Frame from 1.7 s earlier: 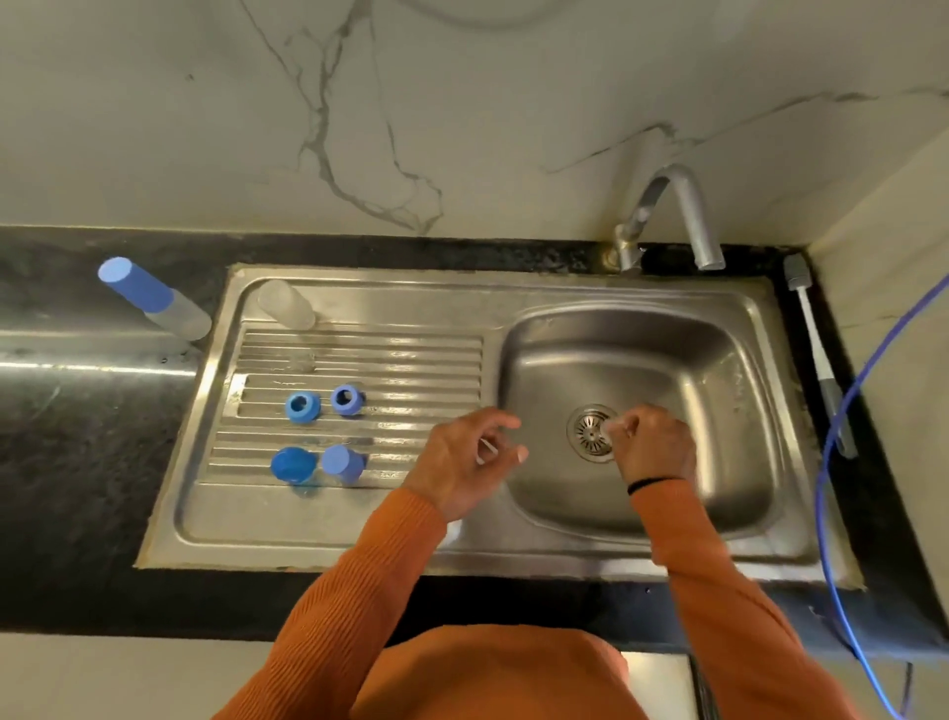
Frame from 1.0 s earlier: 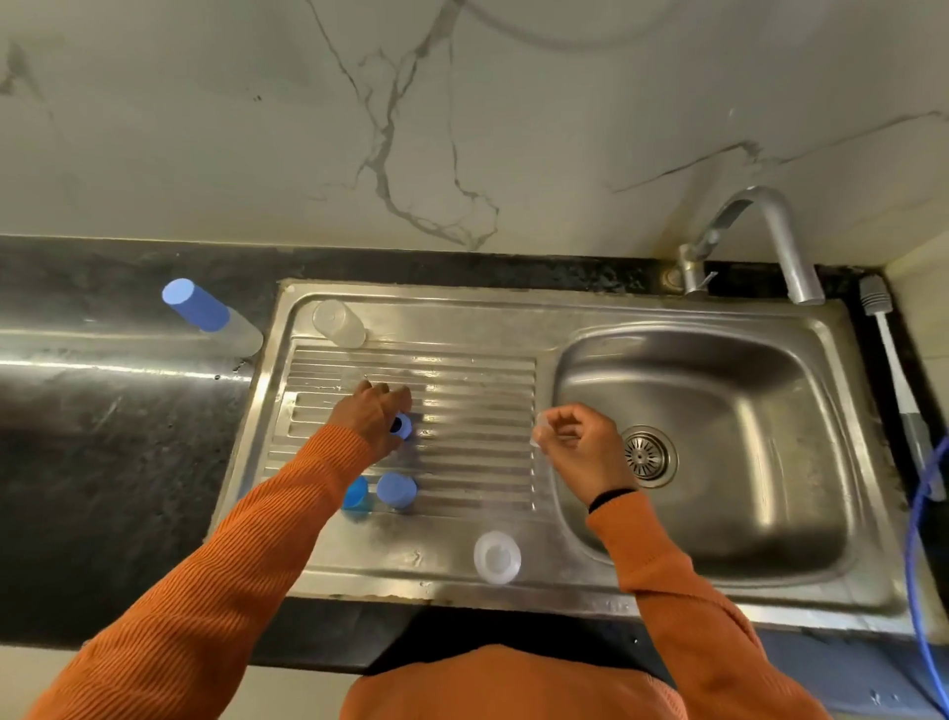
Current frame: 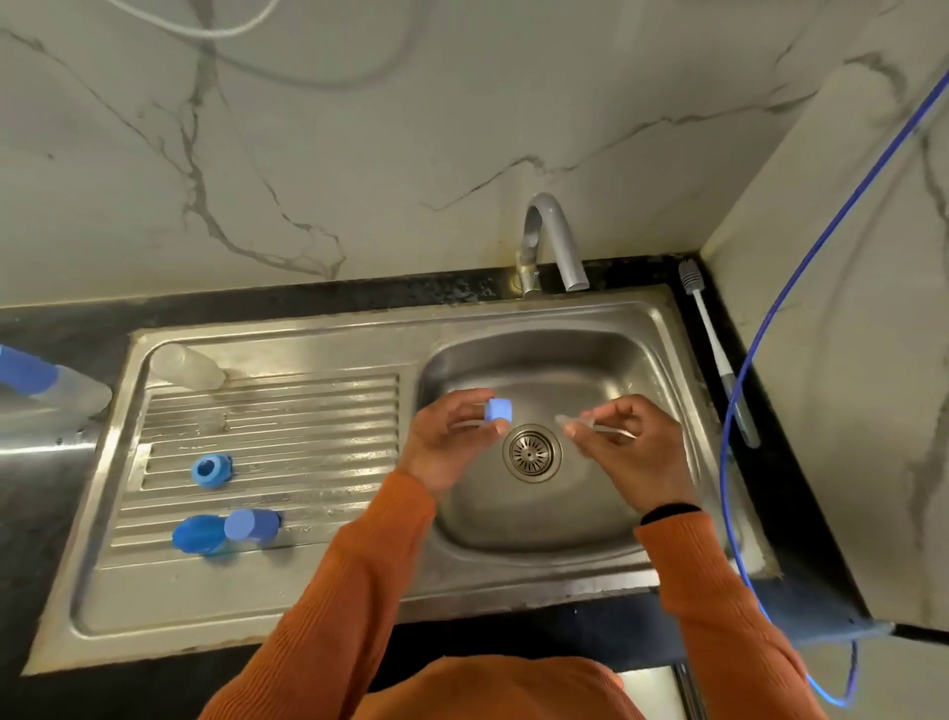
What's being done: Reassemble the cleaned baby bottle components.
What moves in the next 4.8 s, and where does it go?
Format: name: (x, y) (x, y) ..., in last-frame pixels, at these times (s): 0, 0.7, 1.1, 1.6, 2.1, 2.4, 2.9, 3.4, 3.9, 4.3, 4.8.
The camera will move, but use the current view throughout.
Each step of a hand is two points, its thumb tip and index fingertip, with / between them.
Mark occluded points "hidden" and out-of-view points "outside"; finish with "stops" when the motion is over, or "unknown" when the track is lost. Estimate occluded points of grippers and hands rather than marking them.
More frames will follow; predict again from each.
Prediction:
periwinkle screw ring: (498, 410) (381, 460) (264, 440) stops
sky-blue screw ring: (212, 471) (212, 471) (227, 455) (250, 431) (278, 401) (455, 433) (495, 414) (499, 427) (486, 439) (500, 440) (478, 429)
clear silicone nipple: (572, 423) (442, 463) (321, 451) (309, 445) (369, 422) (491, 431) (500, 422) hidden hidden hidden (455, 424)
left hand: (503, 430)/(494, 399) (394, 472)/(383, 439) (265, 456)/(263, 421) (259, 472)/(247, 420) (257, 399)/(277, 384) (455, 434)/(456, 417) (480, 417)/(500, 411) (489, 422)/(506, 413) (476, 412)/(496, 436) (484, 435)/(484, 434) (437, 401)/(439, 412)
right hand: (564, 426)/(596, 420) (433, 475)/(458, 441) (312, 467)/(330, 444) (300, 456)/(318, 439) (358, 430)/(378, 415) (476, 438)/(506, 422) (475, 434)/(509, 418) (511, 432)/(515, 416) (471, 466)/(494, 414) (484, 468)/(508, 426) (461, 443)/(470, 420)

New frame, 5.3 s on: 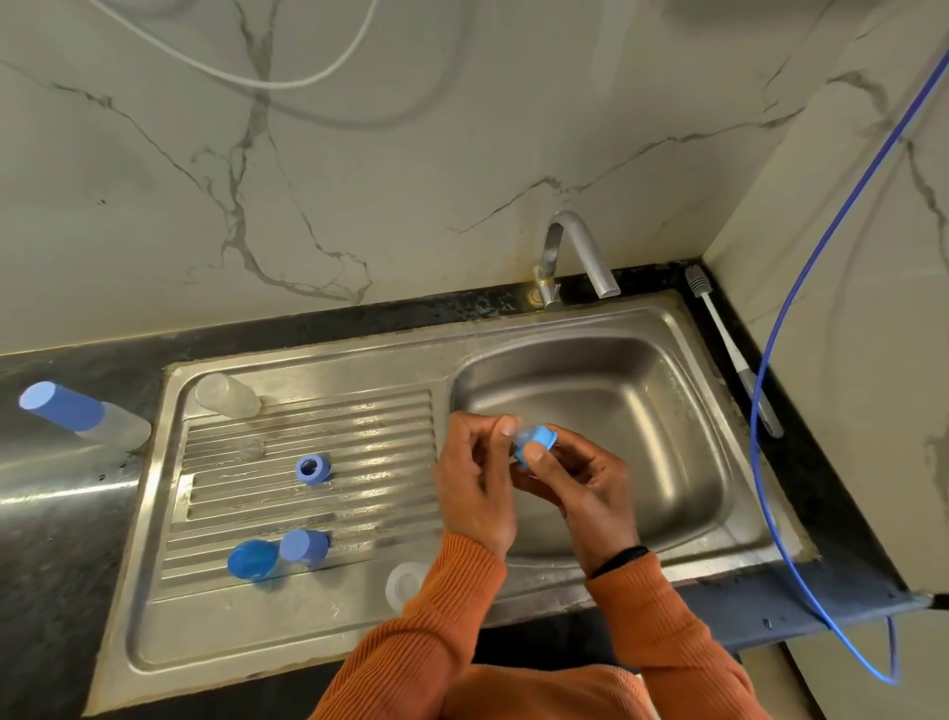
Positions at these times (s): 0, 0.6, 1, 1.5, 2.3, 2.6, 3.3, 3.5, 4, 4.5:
sky-blue screw ring: (538, 442) (485, 488) (432, 559) (449, 555) (466, 539) (470, 539) (476, 537) (469, 521) (476, 530) (472, 512)
clear silicone nipple: (522, 435) (482, 462) (458, 553) (472, 547) hidden hidden hidden (496, 520) (503, 530) (497, 512)
clear printed baby bottle: (406, 586) (406, 586) (404, 589) (416, 574) (434, 551) (437, 548) (444, 544) (438, 543) (443, 549) (443, 533)
left hand: (502, 419)/(506, 427) (404, 456)/(424, 459) (413, 638)/(385, 562) (432, 595)/(421, 534) (448, 568)/(439, 503) (454, 567)/(444, 503) (461, 560)/(449, 497) (459, 559)/(444, 496) (467, 569)/(454, 504) (462, 550)/(446, 490)
right hand: (530, 450)/(530, 433) (481, 503)/(488, 474) (437, 581)/(436, 544) (460, 577)/(447, 536) (464, 524)/(485, 548) (473, 510)/(481, 529) (472, 524)/(500, 544) (459, 540)/(486, 515) (466, 552)/(476, 519) (461, 525)/(471, 507)

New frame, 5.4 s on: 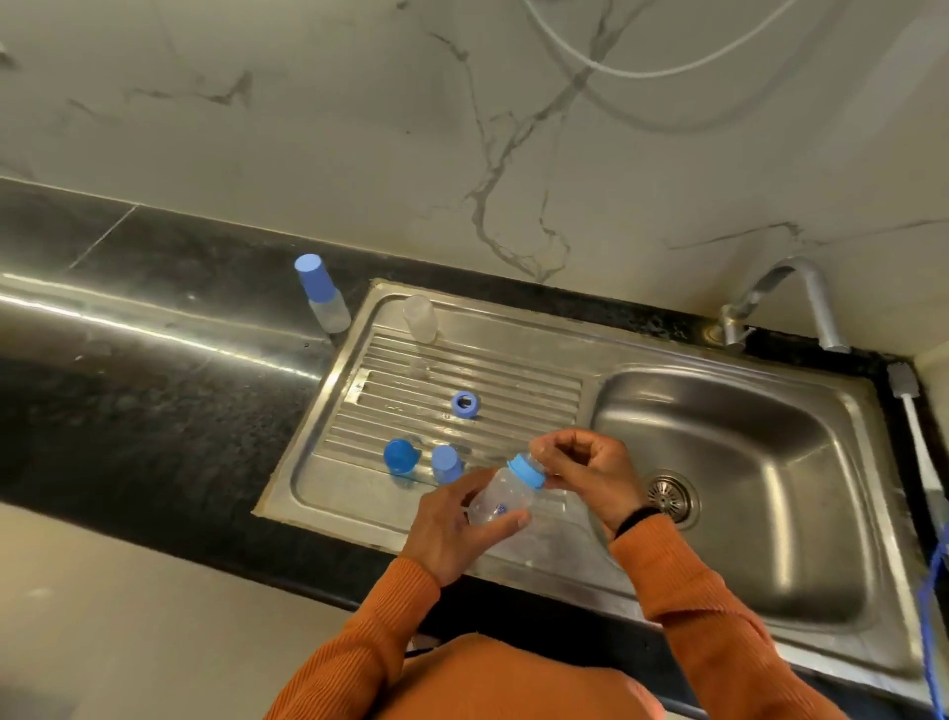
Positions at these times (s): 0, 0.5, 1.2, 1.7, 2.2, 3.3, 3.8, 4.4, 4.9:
sky-blue screw ring: (526, 472) (375, 463) (559, 431) (626, 467) (459, 451) (562, 438) (651, 485) (650, 471) (628, 443)
clear silicone nipple: (540, 453) (377, 443) (568, 411) (645, 465) (461, 430) (579, 419) hidden hidden hidden
clear printed baby bottle: (501, 500) (374, 503) (544, 474) (588, 473) (459, 485) (530, 469) (593, 488) (597, 476) (583, 459)
periwinkle flat-top cap: (446, 463) (442, 461) (675, 400) (730, 498) (511, 462) hidden (486, 466) stops
blue dome cap: (400, 454) (400, 454) (400, 454) (400, 454) (400, 454) (680, 404) (680, 484) (679, 470) (654, 440)
left hand: (528, 513)/(507, 476) (381, 500)/(369, 481) (540, 466)/(547, 479) (608, 494)/(590, 449) (487, 488)/(452, 465) (548, 493)/(539, 462) (625, 517)/(621, 452) (635, 499)/(624, 439) (620, 464)/(607, 438)
right hand: (533, 445)/(536, 448) (430, 483)/(436, 439) (707, 414)/(685, 404) (735, 499)/(751, 497) (512, 475)/(509, 441) (662, 422)/(656, 405) (690, 506)/(684, 460) (681, 489)/(683, 437) (658, 454)/(656, 414)

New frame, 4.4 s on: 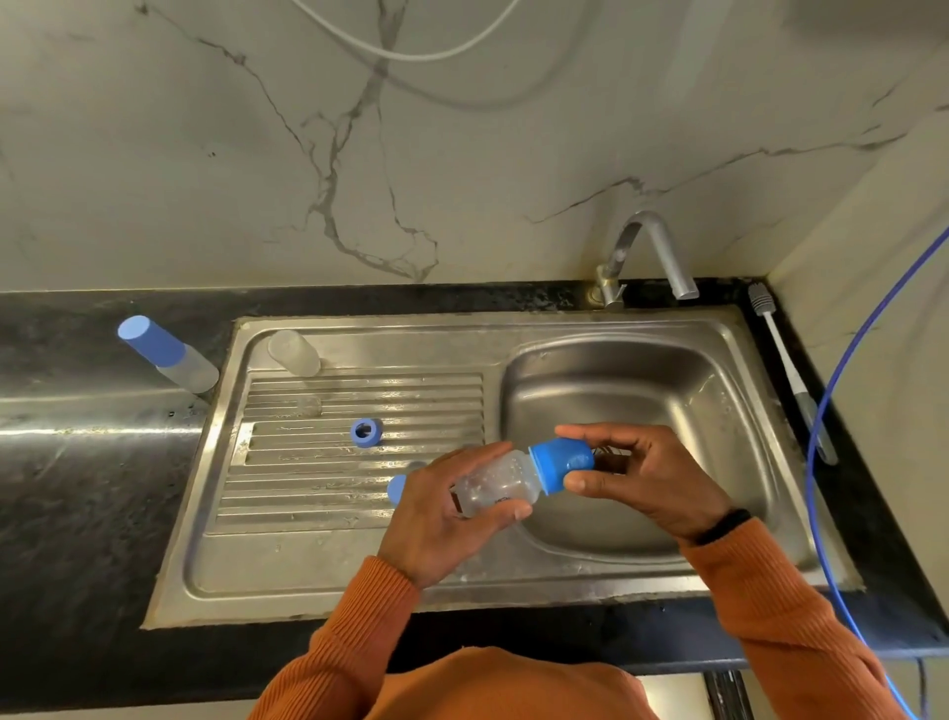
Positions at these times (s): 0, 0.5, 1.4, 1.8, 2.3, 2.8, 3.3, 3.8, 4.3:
sky-blue screw ring: (538, 469) (512, 446) hidden hidden hidden hidden hidden hidden hidden
clear printed baby bottle: (497, 482) (480, 469) (246, 450) (177, 427) (178, 414) stops
frosted plain baby bottle: (294, 353) (294, 353) (294, 353) (294, 353) (294, 353) (307, 346) (572, 345) (621, 443) (522, 409)
blue dome cap: (564, 462) (536, 436) (206, 399) (140, 400) (142, 388) stops
left hand: (528, 504)/(510, 441) (506, 473)/(494, 444) (208, 447)/(207, 430) (146, 436)/(130, 416) (151, 421)/(131, 405) (193, 418)/(182, 427) (510, 398)/(511, 386) (569, 452)/(565, 456) (521, 406)/(529, 418)
right hand: (569, 481)/(562, 425) (541, 451)/(537, 405) (234, 446)/(246, 426) (159, 437)/(162, 402) (196, 396)/(185, 376) (292, 363)/(300, 323) (598, 351)/(577, 334) (605, 468)/(619, 456) (511, 447)/(539, 410)

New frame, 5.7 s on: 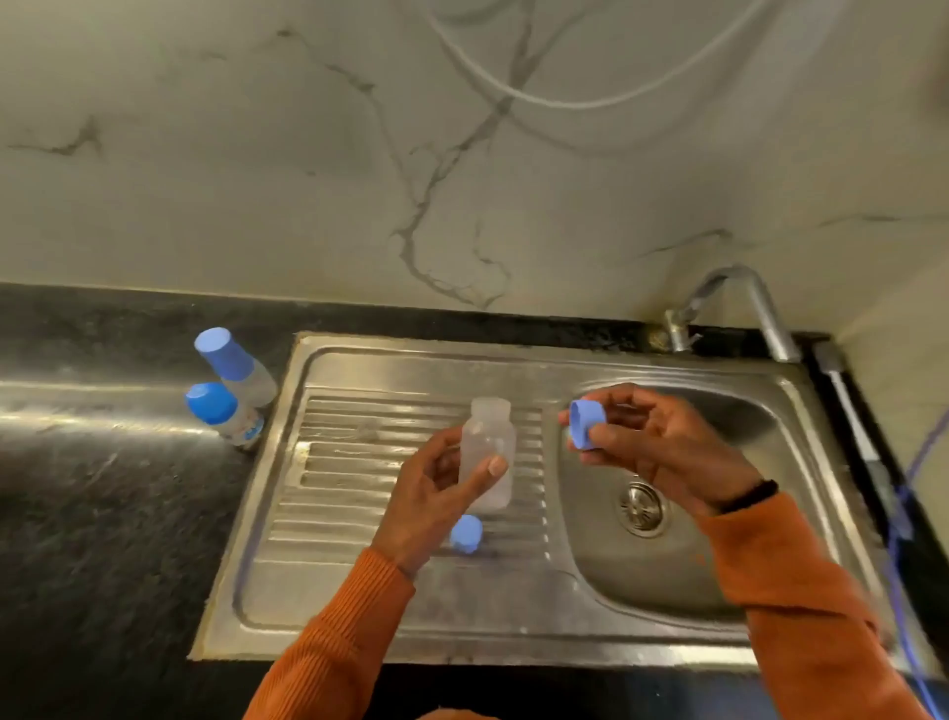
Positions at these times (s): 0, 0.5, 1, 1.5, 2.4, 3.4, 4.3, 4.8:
periwinkle screw ring: (587, 423) (732, 486) (609, 471) (440, 477) (342, 459) (602, 475) (641, 500) (648, 508)
clear silicone nipple: (371, 430) (371, 430) (371, 430) (371, 430) (370, 428) (734, 504) (672, 520) (665, 514)
frosted plain baby bottle: (488, 453) (634, 479) (544, 500) (411, 570) stops
left hand: (499, 461)/(487, 439) (655, 496)/(632, 500) (579, 519)/(538, 468) (430, 596)/(417, 539) (351, 456)/(327, 451) (617, 498)/(615, 456) (647, 514)/(650, 490) (661, 527)/(656, 502)
right hand: (595, 434)/(584, 405) (735, 514)/(721, 486) (611, 499)/(615, 452) (443, 506)/(441, 456) (373, 431)/(366, 408) (735, 503)/(741, 509) (657, 528)/(684, 519) (663, 534)/(674, 514)

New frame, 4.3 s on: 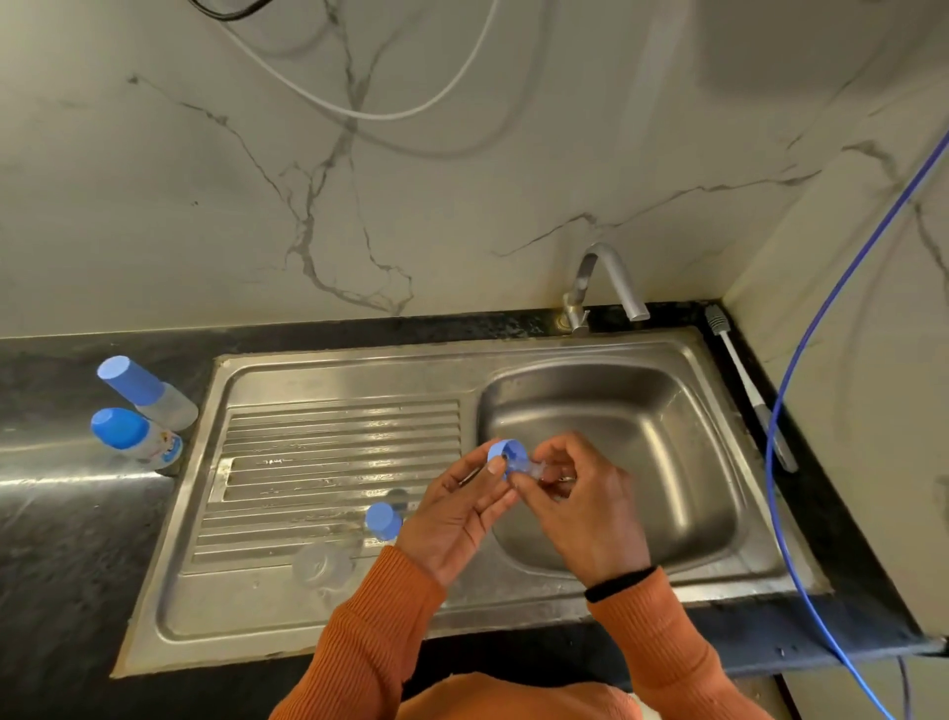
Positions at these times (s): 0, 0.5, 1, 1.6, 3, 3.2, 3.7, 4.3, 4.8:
periwinkle screw ring: (507, 456) (508, 461) (518, 465) (527, 469) (520, 501) (539, 493) (360, 529) (410, 525) (440, 529)
clear silicone nipple: (532, 469) (525, 465) hidden hidden (532, 478) (553, 477) (393, 518) (430, 524) (463, 528)
frosted plain baby bottle: (322, 566) (322, 566) (322, 566) (322, 566) hidden hidden (318, 558) (379, 535) (400, 538)
left hand: (503, 464)/(512, 445) (509, 472)/(516, 454) (505, 466)/(509, 454) (512, 479)/(512, 474) (366, 474)/(363, 462) (349, 524)/(297, 477) (345, 574)/(311, 534) (396, 560)/(381, 490) (417, 564)/(407, 496)
right hand: (511, 475)/(531, 463) (515, 480)/(520, 459) (519, 486)/(516, 468) (515, 488)/(521, 436) (523, 519)/(540, 502) (527, 506)/(548, 496) (372, 551)/(368, 511) (405, 506)/(424, 526) (440, 502)/(449, 541)

